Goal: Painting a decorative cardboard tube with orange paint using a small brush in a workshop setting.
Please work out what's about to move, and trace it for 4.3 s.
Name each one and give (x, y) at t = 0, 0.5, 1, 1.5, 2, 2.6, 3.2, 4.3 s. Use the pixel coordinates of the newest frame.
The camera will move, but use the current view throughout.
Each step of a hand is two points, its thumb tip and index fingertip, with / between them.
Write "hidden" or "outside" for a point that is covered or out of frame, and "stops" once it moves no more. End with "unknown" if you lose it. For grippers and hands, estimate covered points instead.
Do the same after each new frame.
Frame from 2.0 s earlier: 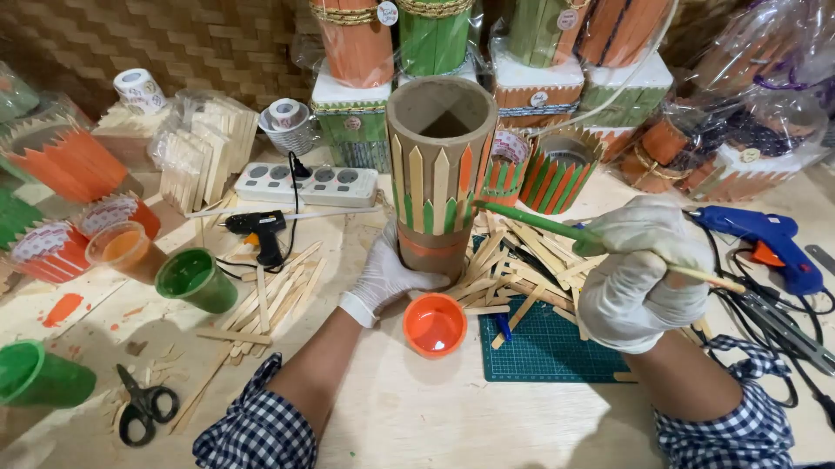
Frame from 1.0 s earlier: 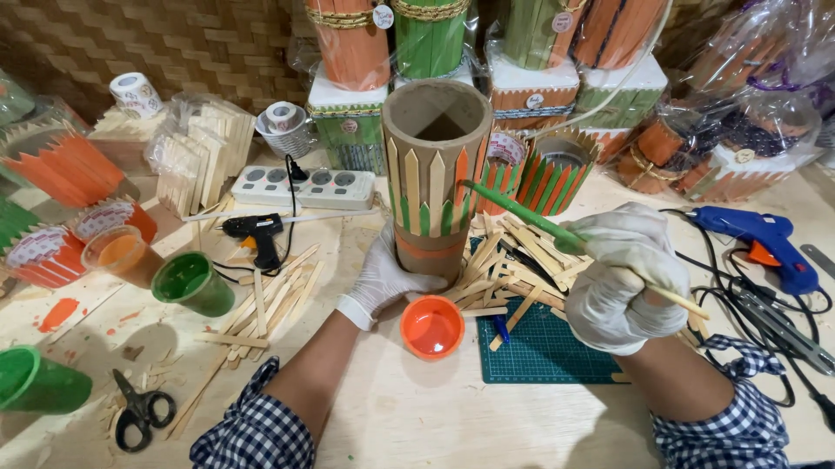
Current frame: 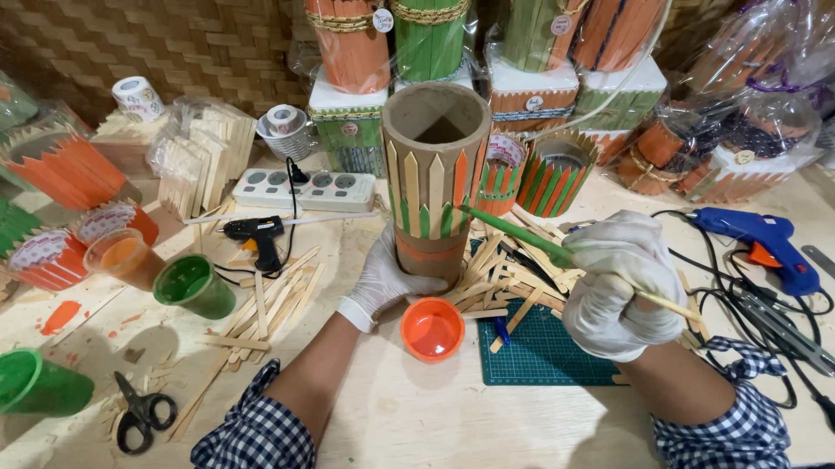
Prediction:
green-handled paintbrush: (578, 261) (585, 256) (591, 251) (570, 255) (564, 259) (586, 262) (460, 296) (531, 258)
right hand: (612, 279)/(626, 266) (625, 278)/(631, 258) (636, 284)/(599, 259) (597, 282)/(562, 257) (593, 271)/(574, 258) (606, 287)/(574, 265) (454, 279)/(455, 293) (554, 226)/(535, 248)

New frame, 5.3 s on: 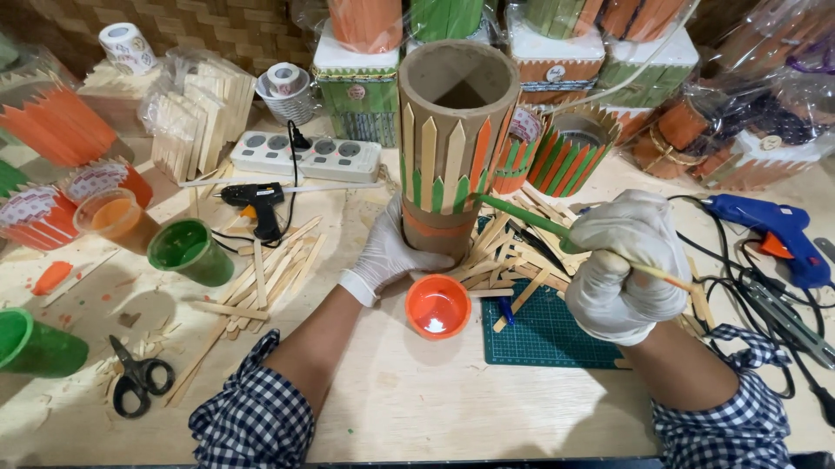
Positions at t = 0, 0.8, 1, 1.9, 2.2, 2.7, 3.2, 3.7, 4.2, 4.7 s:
green-handled paintbrush: (581, 240) (564, 242) (569, 246) (556, 254) (554, 258) (565, 251) (565, 256) (561, 253) (588, 260) (584, 254)
left hand: (451, 257)/(431, 188) (459, 264)/(431, 187) (457, 262)/(431, 188) (446, 253)/(427, 190) (427, 233)/(434, 189) (449, 252)/(428, 193) (461, 254)/(430, 190) (455, 262)/(425, 182) (463, 261)/(438, 186) (457, 282)/(434, 202)
right hand: (604, 255)/(588, 237) (573, 255)/(551, 243) (583, 279)/(558, 249) (566, 288)/(539, 258) (555, 278)/(537, 261) (576, 287)/(548, 258) (574, 290)/(549, 264) (571, 289)/(544, 258) (605, 300)/(567, 264) (612, 303)/(573, 261)

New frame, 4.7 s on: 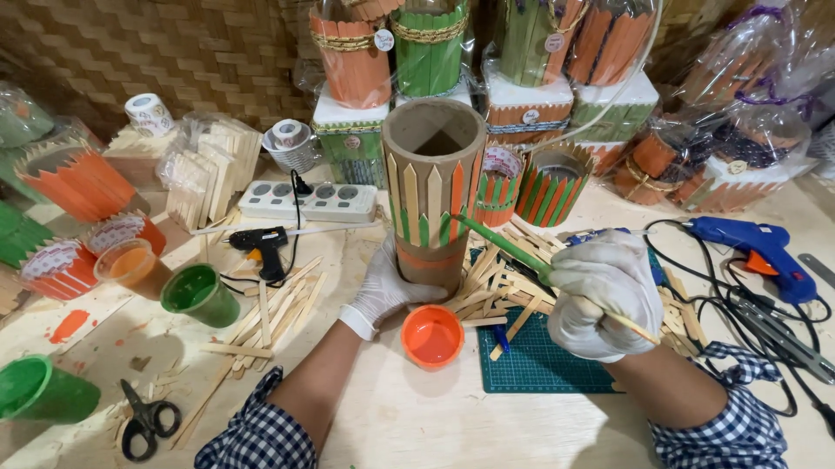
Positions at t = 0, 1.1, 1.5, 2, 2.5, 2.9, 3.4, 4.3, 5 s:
green-handled paintbrush: (555, 275) (550, 269) (563, 271) (560, 263) (560, 264) (567, 271) (579, 254) (545, 287) (458, 299)
left hand: (450, 311)/(426, 236) (442, 288)/(417, 229) (443, 290)/(418, 231) (445, 290)/(425, 226) (440, 304)/(419, 227) (449, 302)/(425, 230) (449, 302)/(425, 235) (458, 292)/(427, 238) (451, 294)/(424, 228)
right hand: (580, 318)/(548, 282) (577, 269)/(548, 270) (597, 320)/(555, 281) (581, 295)/(555, 267) (582, 307)/(552, 274) (597, 316)/(560, 284) (623, 308)/(580, 266) (574, 278)/(544, 280) (458, 281)/(454, 292)

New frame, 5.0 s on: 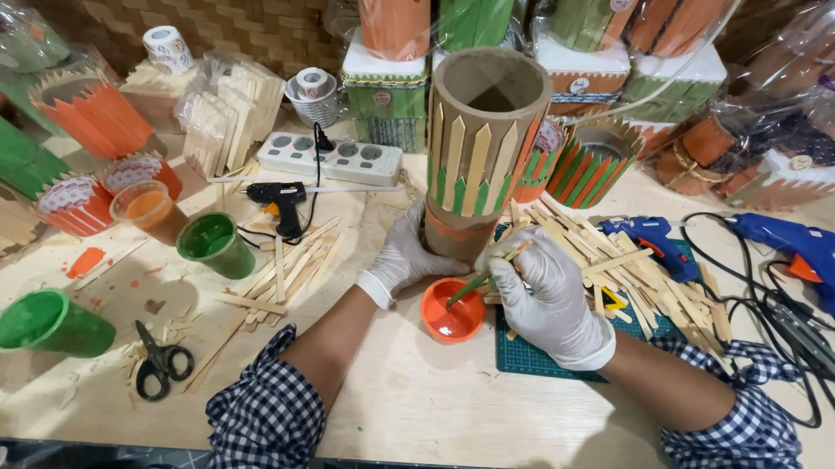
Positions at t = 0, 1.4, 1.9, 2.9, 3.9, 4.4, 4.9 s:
green-handled paintbrush: (487, 275) (543, 234) (630, 197) (618, 247) (625, 228) (612, 240) (629, 243)
right hand: (489, 256)/(483, 268) (584, 187)/(559, 210) (697, 177)/(659, 181) (660, 279)/(622, 243) (662, 274)/(674, 242) (639, 270)/(597, 233) (659, 269)/(692, 258)

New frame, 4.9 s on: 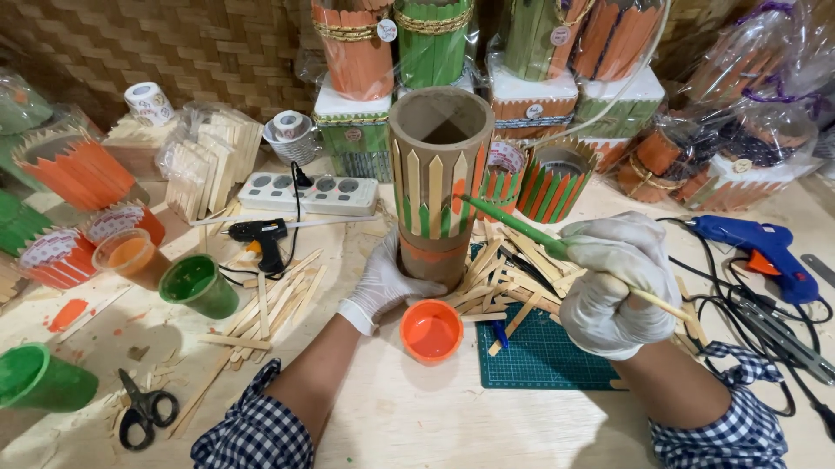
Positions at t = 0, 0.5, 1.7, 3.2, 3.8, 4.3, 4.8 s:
green-handled paintbrush: (573, 253) (584, 255) (588, 242) (586, 243) (584, 234) (582, 245) (583, 249)
right hand: (604, 274)/(623, 262) (631, 286)/(591, 258) (638, 282)/(641, 251) (626, 272)/(632, 249) (628, 277)/(631, 244) (623, 284)/(584, 239) (625, 287)/(584, 244)

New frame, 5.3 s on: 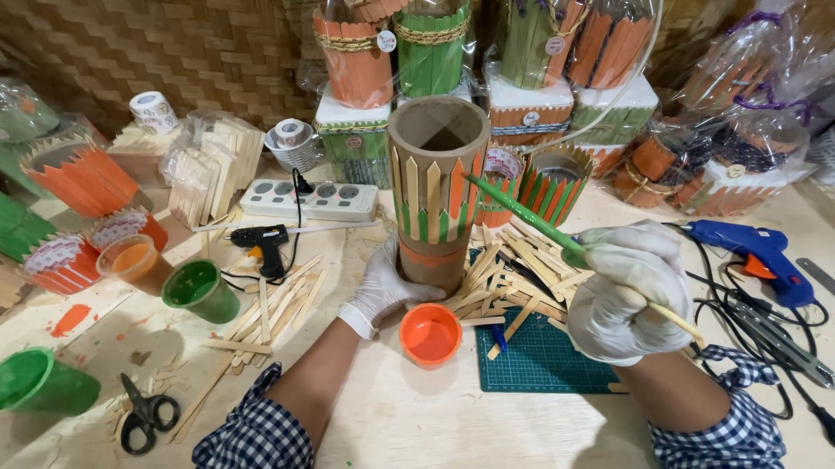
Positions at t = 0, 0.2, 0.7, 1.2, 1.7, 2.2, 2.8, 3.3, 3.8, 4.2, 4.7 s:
green-handled paintbrush: (582, 254) (609, 277) (504, 321) (482, 318) (494, 292) (593, 268) (561, 282) (554, 274) (554, 272) (545, 277) (553, 280)
right hand: (629, 290)/(584, 259) (663, 311)/(621, 279) (528, 327)/(502, 320) (498, 315)/(483, 315) (522, 270)/(505, 279) (643, 281)/(615, 265) (576, 300)/(552, 283) (580, 311)/(551, 286) (584, 307)/(554, 278) (565, 298)/(536, 274) (578, 310)/(547, 281)

